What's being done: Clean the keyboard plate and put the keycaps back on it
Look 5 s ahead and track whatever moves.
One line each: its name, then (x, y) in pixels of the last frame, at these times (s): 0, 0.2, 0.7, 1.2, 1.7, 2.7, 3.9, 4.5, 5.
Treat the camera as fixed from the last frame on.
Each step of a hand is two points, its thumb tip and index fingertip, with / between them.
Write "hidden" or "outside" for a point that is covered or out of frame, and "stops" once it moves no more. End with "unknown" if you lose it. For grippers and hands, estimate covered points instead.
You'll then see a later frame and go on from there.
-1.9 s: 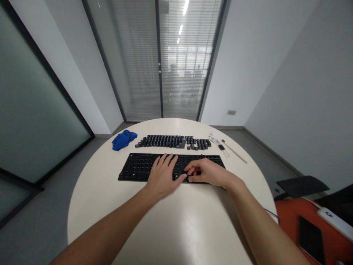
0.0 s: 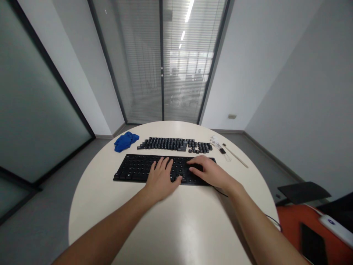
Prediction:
black keycap: (190, 151) (190, 151) (189, 151) (190, 153) (191, 178) (188, 181) (189, 181) hidden hidden
right hand: (191, 168)/(187, 165) (196, 157)/(193, 155) (192, 151)/(189, 150) (193, 153)/(190, 152) (192, 180)/(189, 179) (192, 182)/(188, 181) (192, 183)/(193, 183) (197, 154)/(195, 151) (196, 152)/(194, 151)

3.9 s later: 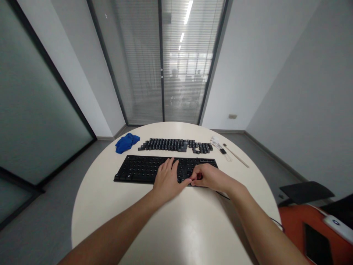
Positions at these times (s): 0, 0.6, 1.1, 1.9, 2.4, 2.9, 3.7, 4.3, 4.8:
black keycap: (195, 152) (195, 152) (193, 152) (195, 172) (195, 179) (194, 180) (195, 181) (194, 182) hidden
left hand: (188, 179)/(178, 161) (188, 177)/(179, 162) (188, 177)/(178, 161) (187, 177)/(179, 161) (187, 179)/(179, 162) (187, 179)/(179, 161) (187, 179)/(179, 162) (191, 189)/(195, 175) (189, 190)/(198, 181)
right hand: (192, 183)/(193, 183) (198, 154)/(195, 151) (196, 153)/(194, 151) (198, 174)/(194, 171) (199, 181)/(195, 180) (202, 180)/(199, 183) (200, 183)/(198, 182) (199, 181)/(196, 179) (205, 155)/(201, 152)

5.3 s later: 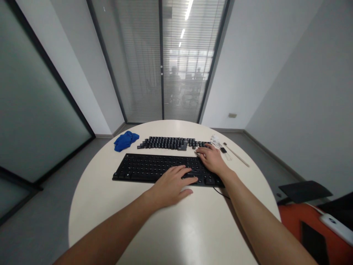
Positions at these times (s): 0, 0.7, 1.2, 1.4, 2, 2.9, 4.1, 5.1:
black keycap: (197, 151) (196, 152) (196, 152) (198, 154) (200, 179) (200, 181) stops
left hand: (192, 191)/(198, 180) (198, 193)/(197, 182) (194, 191)/(197, 178) (192, 189)/(196, 176) (188, 185)/(195, 178) (195, 195)/(202, 180) (194, 193)/(200, 181) (192, 188)/(195, 181)
right hand: (200, 154)/(196, 152) (199, 153)/(195, 156) (201, 154)/(195, 154) (201, 155)/(198, 155) (203, 182)/(199, 179) (203, 184)/(200, 179) (212, 152)/(210, 150) (196, 153)/(191, 148)

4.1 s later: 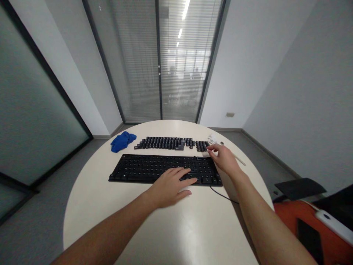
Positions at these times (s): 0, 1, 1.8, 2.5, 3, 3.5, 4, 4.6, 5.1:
black keycap: (191, 147) (191, 147) (189, 149) (189, 150) (189, 166) (183, 171) (190, 172) (192, 175) hidden
left hand: (190, 193)/(196, 181) (188, 188)/(191, 181) (187, 186)/(190, 181) (185, 182)/(188, 177) (181, 176)/(185, 170) (180, 172)/(181, 167) (184, 179)/(185, 173) (183, 181)/(185, 176) (188, 189)/(193, 174)
right hand: (209, 151)/(207, 150) (193, 152)/(188, 148) (191, 153)/(188, 153) (192, 154)/(188, 154) (191, 168)/(188, 165) (186, 174)/(182, 170) (194, 173)/(189, 171) (194, 175)/(192, 176) (201, 156)/(199, 157)

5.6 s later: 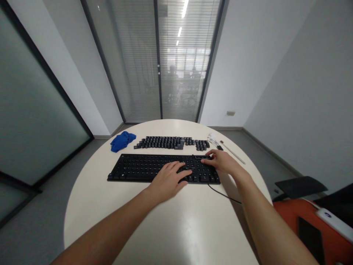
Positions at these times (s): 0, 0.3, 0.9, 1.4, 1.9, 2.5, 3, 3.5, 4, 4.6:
wide black keycap: (199, 149) (199, 149) (199, 149) (199, 149) (198, 150) (196, 152) (197, 167) (197, 170) stops
right hand: (201, 160)/(206, 157) (199, 159)/(203, 155) (200, 151)/(198, 148) (199, 153)/(196, 154) (197, 153)/(195, 155) (198, 152)/(196, 152) (197, 170)/(197, 169) (198, 173)/(197, 173) (198, 170)/(198, 172) (197, 169)/(194, 156)

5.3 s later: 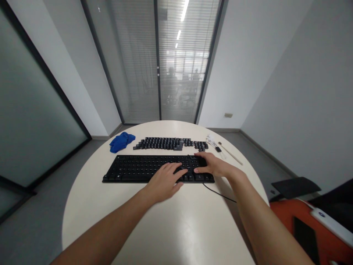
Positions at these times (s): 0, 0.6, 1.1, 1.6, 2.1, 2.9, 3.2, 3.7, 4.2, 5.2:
black keycap: (200, 150) (200, 150) (200, 150) (201, 150) (201, 152) (201, 160) (204, 166) (197, 161) (198, 165) (198, 172)
right hand: (195, 171)/(194, 155) (195, 172)/(193, 155) (194, 173)/(193, 156) (206, 152)/(200, 148) (203, 154)/(200, 152) (201, 161)/(200, 162) (203, 170)/(205, 171) (197, 162)/(198, 163) (199, 167)/(196, 164) (198, 175)/(197, 173)

